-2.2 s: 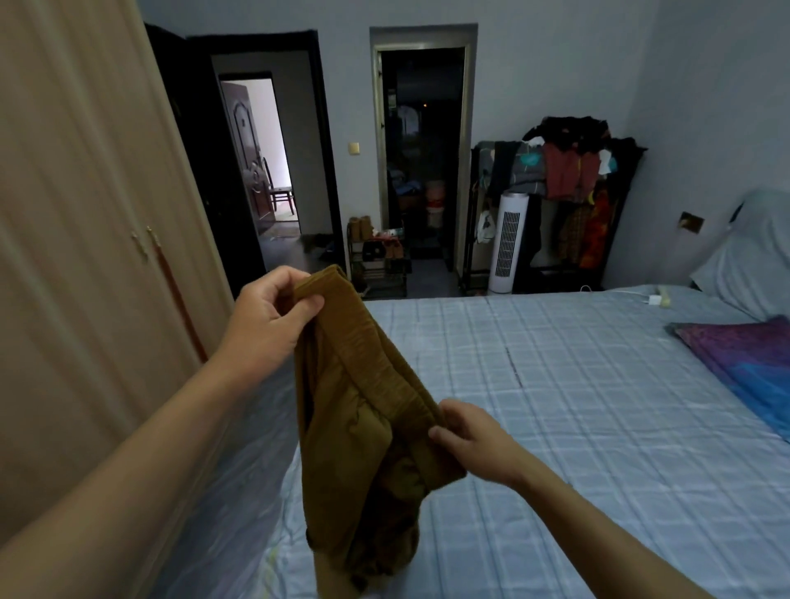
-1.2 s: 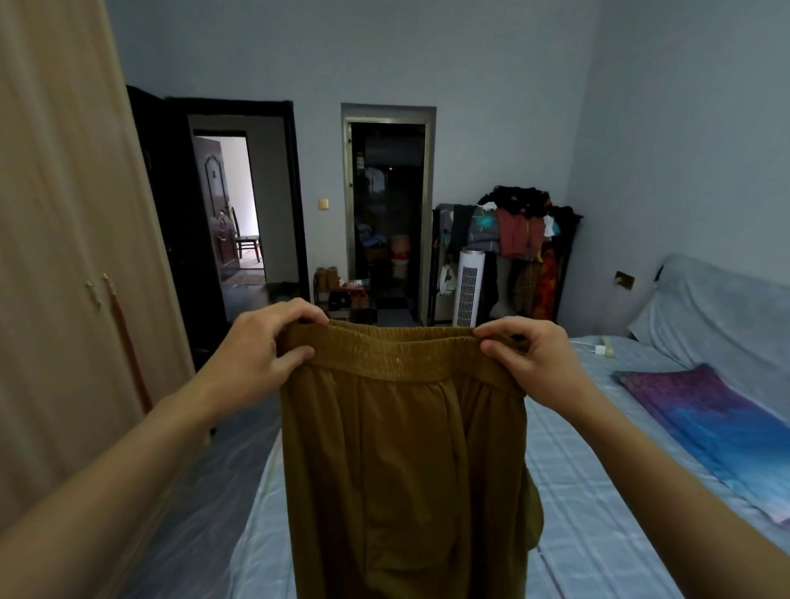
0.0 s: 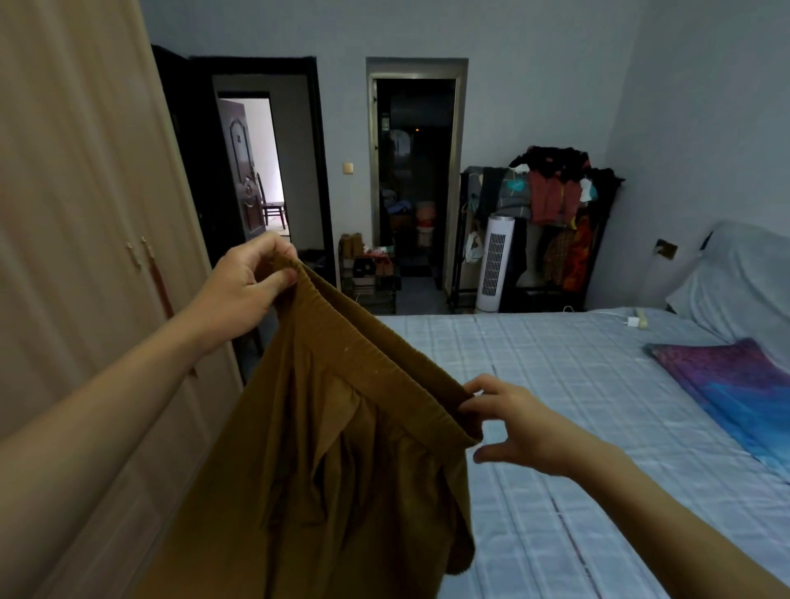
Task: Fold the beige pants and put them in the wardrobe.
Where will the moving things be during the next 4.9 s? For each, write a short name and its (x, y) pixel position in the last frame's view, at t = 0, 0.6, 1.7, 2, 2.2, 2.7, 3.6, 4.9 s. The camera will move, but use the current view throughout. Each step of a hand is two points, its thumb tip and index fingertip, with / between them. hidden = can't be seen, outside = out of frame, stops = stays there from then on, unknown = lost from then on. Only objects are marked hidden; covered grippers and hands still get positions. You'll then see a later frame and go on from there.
olive-brown pants: (339, 469) (430, 431) (459, 436) (433, 454) (435, 465) (425, 480) outside (452, 501)
left hand: (292, 268)/(301, 267) (287, 290)/(316, 300) (341, 337)/(349, 341) (345, 365)/(311, 363) (333, 350)/(316, 348) (311, 348)/(329, 342) (297, 444)/(332, 451) (368, 351)/(374, 343)
right hand: (471, 455)/(453, 419) (531, 302)/(536, 302) (562, 312)/(586, 315) (538, 345)/(570, 347) (534, 367)/(576, 366) (518, 403)/(494, 371) outside (524, 361)/(527, 355)

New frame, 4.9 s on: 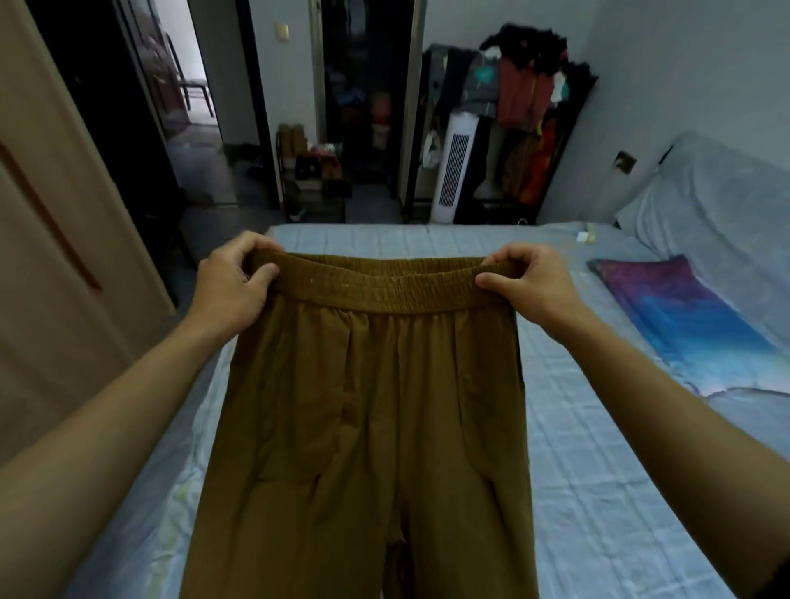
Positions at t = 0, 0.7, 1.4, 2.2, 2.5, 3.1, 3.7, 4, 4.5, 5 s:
olive-brown pants: (377, 445) (378, 402) (373, 448) (373, 448) (373, 448) (386, 442) (335, 428) (331, 448) (332, 448) (339, 505)
left hand: (276, 262)/(285, 251) (320, 325)/(327, 319) (349, 388)/(341, 374) (341, 390)/(332, 375) (368, 368)/(363, 362) (416, 370)/(417, 369) (326, 354)/(334, 358) (319, 379)/(322, 369) (325, 383)/(323, 368) (348, 453)/(344, 452)
right hand: (476, 277)/(481, 269) (413, 326)/(415, 321) (397, 387)/(407, 368) (391, 388)/(403, 368) (422, 384)/(434, 372) (418, 385)/(427, 383) (337, 371)/(333, 374) (329, 397)/(320, 391) (325, 396)/(334, 371) (347, 460)/(351, 440)

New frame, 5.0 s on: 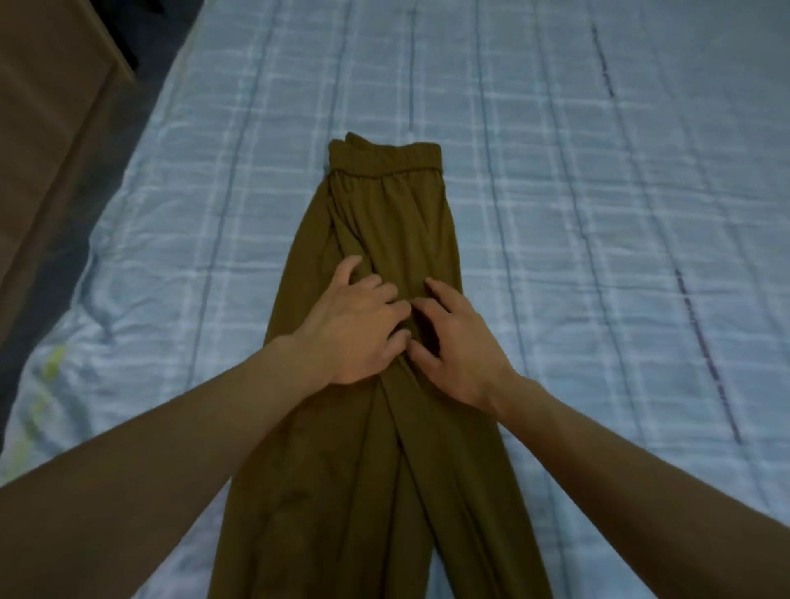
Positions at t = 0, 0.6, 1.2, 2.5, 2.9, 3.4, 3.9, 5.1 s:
olive-brown pants: (377, 401) (368, 442) (353, 438) (352, 450) (368, 436) (355, 435) (355, 435) (374, 386)
left hand: (409, 330)/(396, 323) outside outside outside outside outside (251, 497)/(267, 498) (309, 220)/(311, 231)
right hand: (403, 341)/(411, 300) (519, 567)/(525, 515) outside outside outside outside (401, 547)/(403, 498) (392, 297)/(413, 270)

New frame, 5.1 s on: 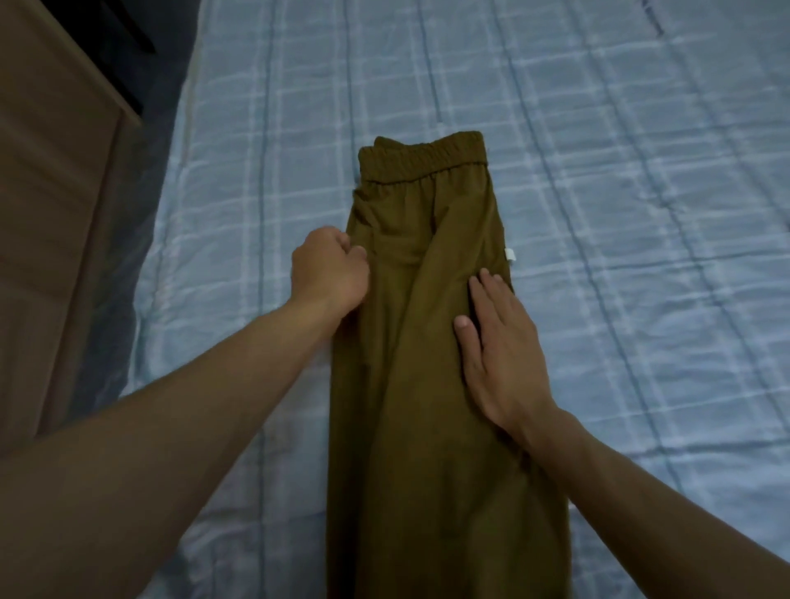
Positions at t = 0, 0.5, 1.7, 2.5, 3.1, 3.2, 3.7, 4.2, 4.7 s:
olive-brown pants: (432, 395) (425, 392) (429, 386) (429, 386) (417, 346) (418, 346) (422, 365) (423, 455) (437, 590)
left hand: (353, 243)/(357, 254) (356, 262)/(317, 232) (401, 187)/(392, 146) (378, 335)/(365, 284) (395, 166)/(376, 145) (395, 175)/(383, 155) (384, 189)/(381, 162) (357, 402)/(359, 373) outside
right hand: (462, 314)/(475, 278) (458, 299)/(475, 264) (421, 204)/(437, 162) (439, 330)/(457, 277) (445, 172)/(468, 108) (447, 173)/(472, 104) (443, 191)/(453, 155) (501, 395)/(498, 365) outside

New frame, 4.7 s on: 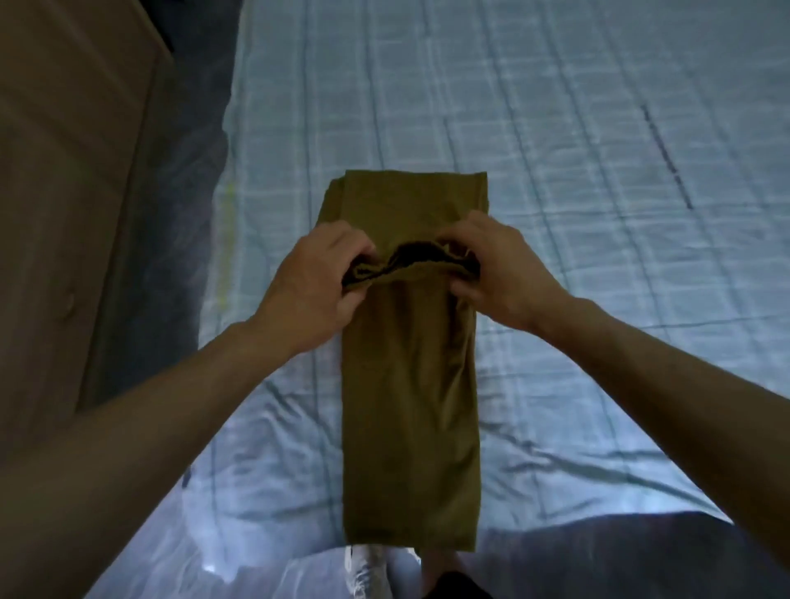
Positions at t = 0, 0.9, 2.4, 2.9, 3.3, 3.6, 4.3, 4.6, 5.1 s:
olive-brown pants: (410, 340) (403, 360) (402, 335) (411, 305) (412, 296) (404, 294) stops
left hand: (360, 285)/(365, 260) (355, 572)/(369, 547) (356, 427)/(364, 390) (373, 257)/(363, 220) (373, 257)/(368, 222) (395, 276)/(386, 234) (354, 250)/(358, 253) (351, 243)/(352, 237) (368, 239)/(364, 233)
right hand: (452, 282)/(435, 241) (436, 585)/(437, 521) (452, 409)/(451, 386) (446, 254)/(463, 220) (459, 246)/(464, 211) (419, 285)/(433, 242) (445, 266)/(454, 238) (458, 255)/(457, 244) (434, 242)/(441, 235)

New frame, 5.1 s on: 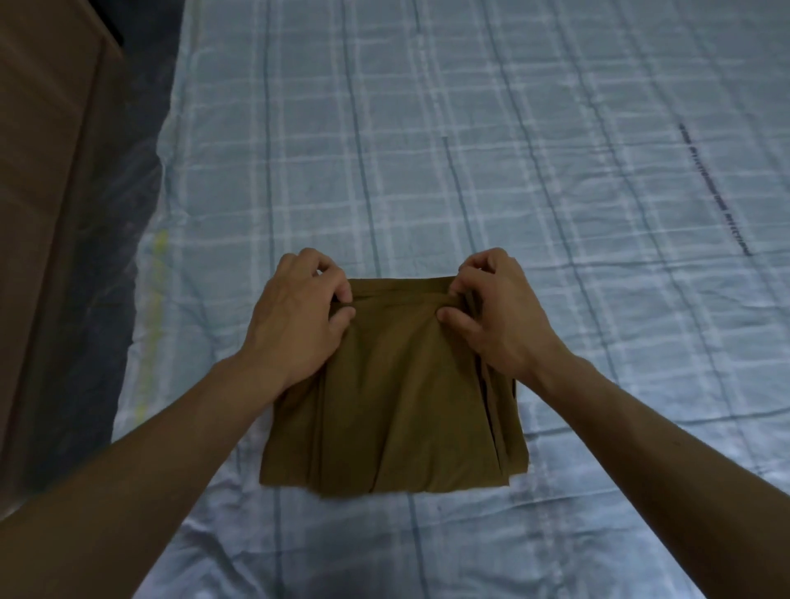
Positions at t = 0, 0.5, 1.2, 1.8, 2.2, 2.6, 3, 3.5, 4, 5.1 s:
olive-brown pants: (397, 385) (397, 383) (396, 382) (415, 211) (391, 303) (390, 340) (387, 346) (387, 346) (396, 349) hidden
left hand: (352, 309)/(347, 301) (369, 307)/(352, 267) (369, 337)/(366, 286) (351, 191)/(360, 139) (330, 366)/(363, 334) (393, 439)/(364, 396) (351, 289)/(344, 247) (368, 289)/(369, 244) (362, 302)/(339, 277) unknown
right hand: (442, 312)/(451, 304) (444, 312)/(448, 274) (437, 331)/(435, 275) (489, 188)/(483, 152) (476, 350)/(458, 330) (415, 400)/(444, 385) (392, 286)/(401, 241) (389, 286)/(387, 249) (428, 287)/(424, 262) unknown

